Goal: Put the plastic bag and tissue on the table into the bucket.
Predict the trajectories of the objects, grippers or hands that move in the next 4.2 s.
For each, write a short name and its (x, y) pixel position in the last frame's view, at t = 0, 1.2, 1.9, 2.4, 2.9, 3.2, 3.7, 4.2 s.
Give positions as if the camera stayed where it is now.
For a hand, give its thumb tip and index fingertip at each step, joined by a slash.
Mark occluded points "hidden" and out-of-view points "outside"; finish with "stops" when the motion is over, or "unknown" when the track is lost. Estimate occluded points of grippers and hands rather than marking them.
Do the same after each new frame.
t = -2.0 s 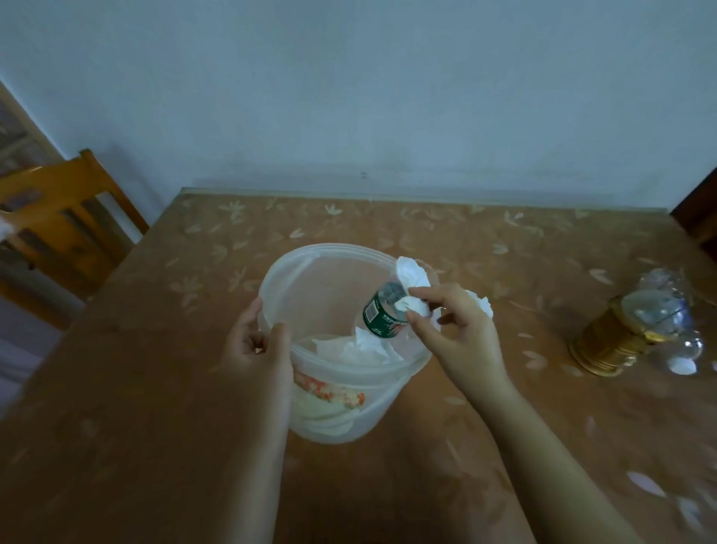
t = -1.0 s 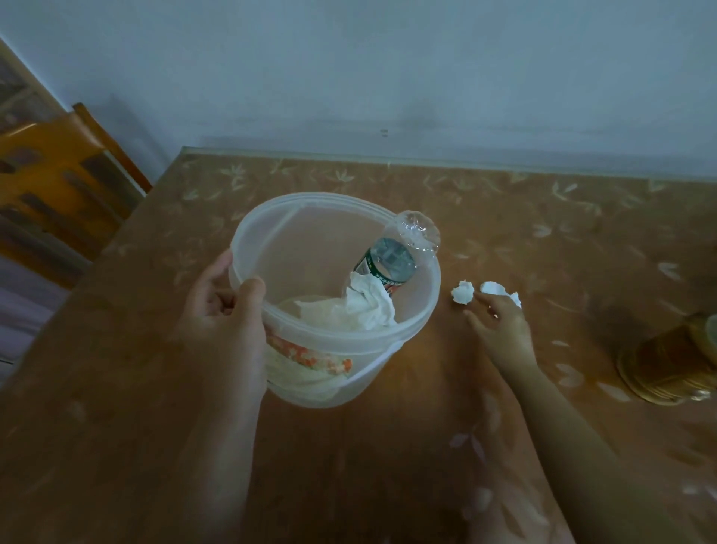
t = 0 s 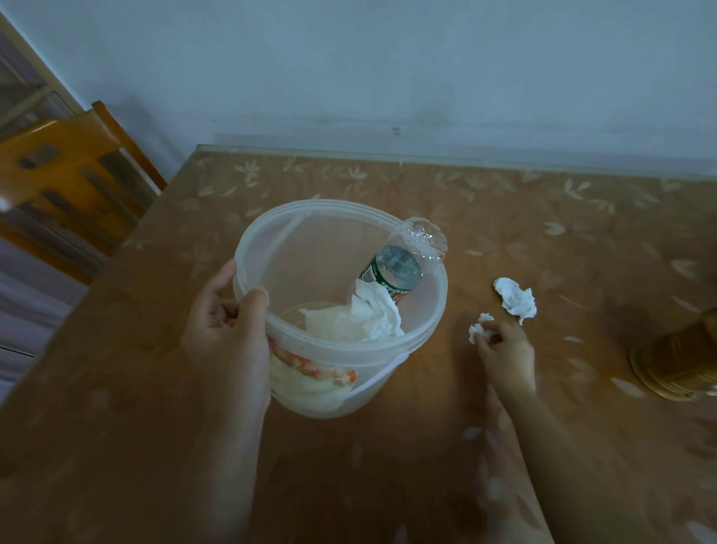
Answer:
translucent plastic bucket: (337, 305) (422, 372) (471, 302) (451, 303) (465, 370) (473, 419) outside outside
large crumpled white tissue: (375, 310) (466, 374) (507, 307) (487, 307) (508, 370) (523, 424) hidden hidden
small white tissue wad: (481, 329) (553, 321) hidden hidden hidden hidden hidden hidden
crumpled white tissue: (515, 299) hidden (518, 296) (514, 309) (587, 349) (666, 386) outside outside
left hand: (257, 288)/(237, 259) (336, 354)/(306, 309) (392, 293)/(377, 261) (370, 301)/(365, 270) (377, 352)/(358, 322) (379, 385)/(362, 344) (410, 505)/(407, 451) outside
right hand: (475, 331)/(476, 331) (569, 356)/(573, 327) (517, 303)/(523, 289) (519, 321)/(520, 310) (578, 354)/(592, 353) (652, 393)/(681, 387) outside unknown

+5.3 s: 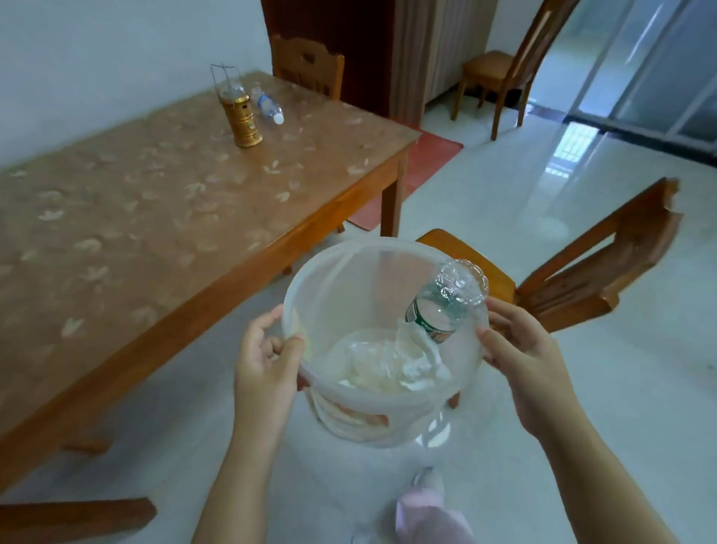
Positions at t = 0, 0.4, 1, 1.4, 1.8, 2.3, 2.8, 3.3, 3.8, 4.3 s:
translucent plastic bucket: (383, 339) (600, 443) outside outside outside outside (657, 39) (556, 22) (490, 7) (416, 15)
left hand: (296, 334)/(289, 306) (489, 397)/(487, 364) outside outside outside outside (621, 45)/(623, 27) (535, 29)/(534, 11) (482, 17)/outside (416, 22)/(409, 8)
right hand: (475, 326)/(475, 297) outside outside outside outside outside (693, 36)/(692, 22) (574, 17)/(570, 5) (495, 3)/outside (412, 8)/outside

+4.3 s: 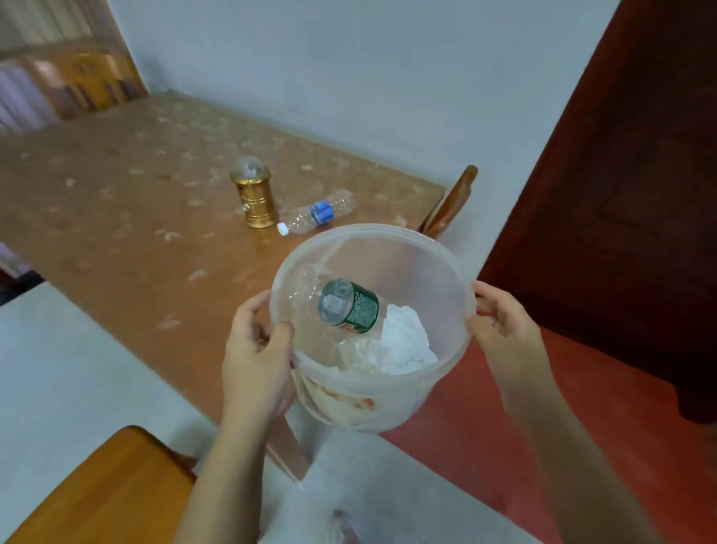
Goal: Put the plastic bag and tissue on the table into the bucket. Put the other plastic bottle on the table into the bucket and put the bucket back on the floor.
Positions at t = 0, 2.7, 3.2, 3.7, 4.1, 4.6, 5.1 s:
translucent plastic bucket: (371, 323) hidden (250, 207) (258, 212) (253, 203) (254, 196) (243, 208)
clear plastic bottle with blue label: (318, 213) hidden (326, 152) (300, 157) (287, 180) (278, 181) (272, 207)

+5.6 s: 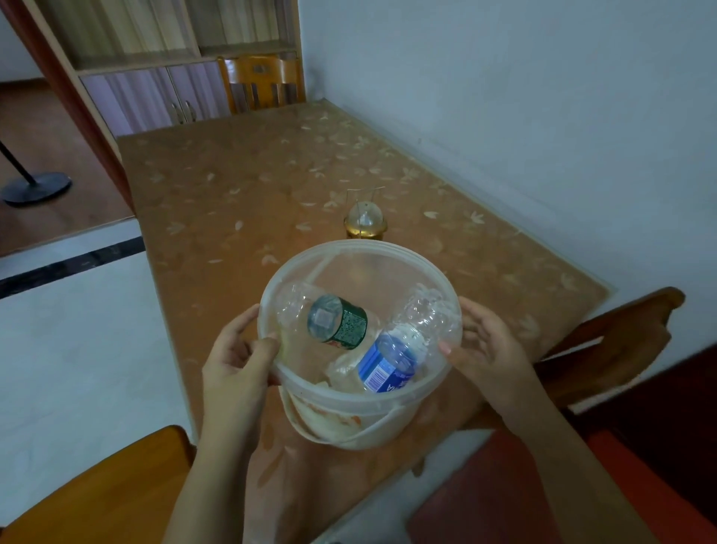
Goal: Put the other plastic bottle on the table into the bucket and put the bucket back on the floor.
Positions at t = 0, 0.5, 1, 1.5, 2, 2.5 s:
translucent plastic bucket: (358, 341) (494, 536) outside outside outside outside
clear plastic bottle with blue label: (394, 353) outside outside outside outside outside
left hand: (274, 334)/(265, 304) (369, 498)/(363, 465) outside outside outside outside
right hand: (432, 345)/(450, 297) outside/(624, 486) outside outside outside outside

